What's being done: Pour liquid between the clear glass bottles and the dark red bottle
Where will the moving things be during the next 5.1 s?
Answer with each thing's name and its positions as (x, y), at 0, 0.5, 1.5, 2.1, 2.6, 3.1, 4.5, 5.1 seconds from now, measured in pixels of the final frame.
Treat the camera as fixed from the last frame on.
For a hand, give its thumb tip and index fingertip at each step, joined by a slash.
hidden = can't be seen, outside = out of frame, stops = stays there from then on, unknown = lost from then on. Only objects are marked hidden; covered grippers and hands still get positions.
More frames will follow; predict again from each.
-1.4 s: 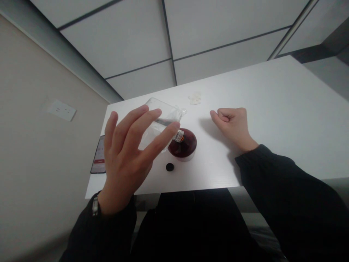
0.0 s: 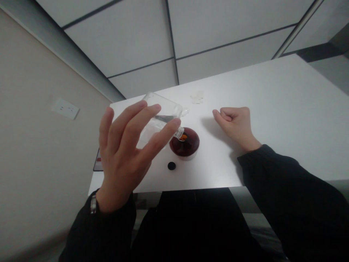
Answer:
clear square glass bottle: (160, 120) (161, 120) (163, 118) (164, 117) (165, 117) (167, 117) (169, 117) (166, 119)
left hand: (155, 136)/(178, 122) (154, 136)/(182, 123) (149, 134)/(184, 123) (153, 136)/(188, 123) (152, 134)/(193, 126) (152, 133)/(198, 128) (164, 135)/(192, 129) (158, 134)/(193, 132)

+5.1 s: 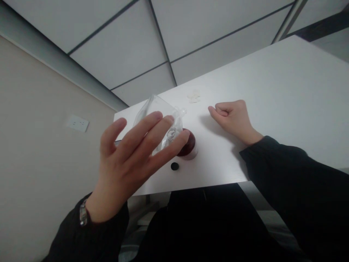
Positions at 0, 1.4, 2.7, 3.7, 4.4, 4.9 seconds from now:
left hand: (153, 138)/(183, 133) (158, 142)/(195, 137) (156, 139)/(185, 131) (149, 139)/(171, 123) (147, 139)/(181, 129) (151, 146)/(184, 136)

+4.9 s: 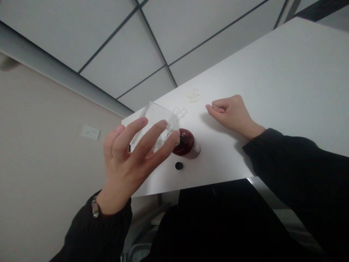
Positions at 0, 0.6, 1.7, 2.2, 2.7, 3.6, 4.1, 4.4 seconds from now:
clear square glass bottle: (156, 127) (160, 126) (163, 124) (164, 123) (161, 124) (147, 135) (158, 148) (158, 145)
left hand: (153, 147)/(178, 136) (159, 147)/(190, 138) (160, 146)/(202, 140) (169, 144)/(197, 143) (165, 144)/(184, 132) (152, 145)/(135, 127) (160, 155)/(152, 141) (161, 154)/(152, 139)
right hand: (206, 107)/(229, 111) (207, 107)/(228, 112) (204, 106)/(227, 112) (206, 107)/(228, 111) (207, 109)/(226, 113) (206, 109)/(228, 113) (202, 116)/(217, 123) (201, 115)/(213, 122)

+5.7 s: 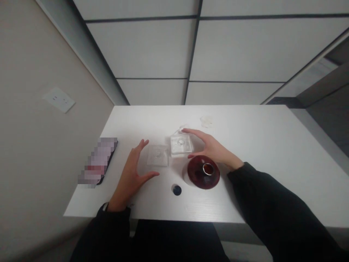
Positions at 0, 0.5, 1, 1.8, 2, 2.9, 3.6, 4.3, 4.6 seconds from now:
clear square glass bottle: (181, 145) (181, 145) (199, 142) (244, 157) (243, 157) (237, 157) (236, 158) (237, 156) (238, 155)
right hand: (187, 155)/(181, 130) (182, 158)/(181, 133) (201, 152)/(204, 131) (233, 169)/(268, 142) (233, 166)/(269, 146) (231, 168)/(256, 158) (230, 169)/(253, 161) (233, 166)/(254, 157) (233, 166)/(258, 157)

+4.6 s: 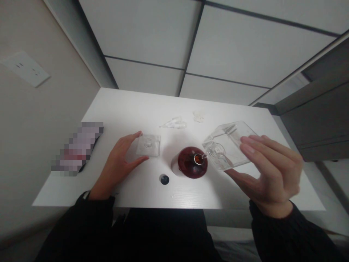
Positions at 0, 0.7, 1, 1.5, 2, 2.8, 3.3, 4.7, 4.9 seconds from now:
right hand: (222, 157)/(248, 146) (224, 159)/(246, 147) (223, 159)/(245, 149) (222, 160)/(244, 150) (224, 159)/(245, 149) (228, 162)/(245, 150) (226, 160)/(247, 149) stops

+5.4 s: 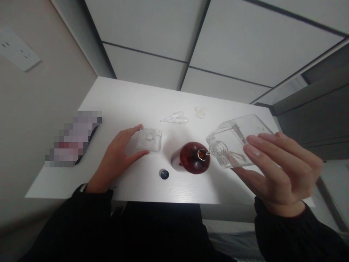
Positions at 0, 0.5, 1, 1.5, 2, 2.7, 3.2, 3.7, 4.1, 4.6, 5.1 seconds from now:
clear square glass bottle: (237, 141) (237, 141) (238, 141) (239, 141) (240, 140) (240, 140) (242, 139) stops
right hand: (231, 156)/(252, 149) (233, 151)/(249, 150) (233, 150)/(248, 149) (234, 150)/(249, 150) (236, 150)/(234, 151) (232, 151)/(230, 155) (241, 155)/(230, 155) (238, 152)/(229, 155) (238, 154)/(232, 158) (235, 154)/(228, 159) (237, 157)/(228, 162)

